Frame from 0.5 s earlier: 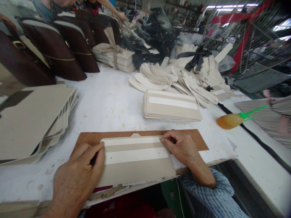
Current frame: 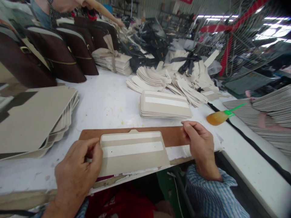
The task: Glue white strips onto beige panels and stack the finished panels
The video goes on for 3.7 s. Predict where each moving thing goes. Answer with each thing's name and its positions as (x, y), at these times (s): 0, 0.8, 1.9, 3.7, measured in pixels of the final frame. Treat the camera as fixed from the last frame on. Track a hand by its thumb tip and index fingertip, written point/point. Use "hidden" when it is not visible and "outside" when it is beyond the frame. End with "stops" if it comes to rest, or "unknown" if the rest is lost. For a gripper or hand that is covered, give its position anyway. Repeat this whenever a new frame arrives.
beige panel with white strips: (134, 153) (129, 153) (133, 159) (162, 105)
left hand: (94, 145)/(99, 141) (123, 155)/(121, 142) (104, 169)/(97, 146) (146, 102)/(142, 102)
right hand: (183, 124)/(180, 124) (142, 145)/(139, 140) (163, 150)/(164, 139) (179, 101)/(178, 105)

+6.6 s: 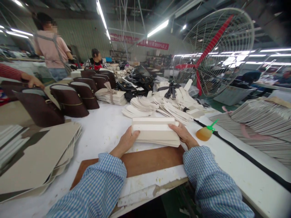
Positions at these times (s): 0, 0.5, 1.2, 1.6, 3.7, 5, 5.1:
stack of beige panels with white strips: (156, 132) (159, 144) (159, 146) (156, 145) (156, 138) outside outside
left hand: (139, 131)/(136, 127) (138, 147)/(137, 126) (139, 150)/(138, 126) (141, 150)/(140, 127) unknown
right hand: (168, 124)/(168, 122) (176, 146)/(185, 128) (176, 153)/(185, 134) (178, 167)/(189, 132) (175, 151)/(185, 134) outside outside

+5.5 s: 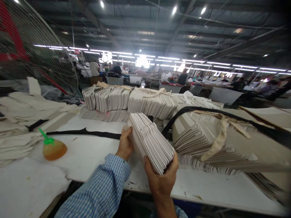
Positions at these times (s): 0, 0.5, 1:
stack of beige panels with white strips: (150, 143) (156, 139) (153, 139)
left hand: (132, 128)/(132, 125) (148, 121)/(148, 120) (147, 125)/(146, 124)
right hand: (148, 157)/(173, 149) (147, 148)/(168, 144) (146, 150)/(168, 146)

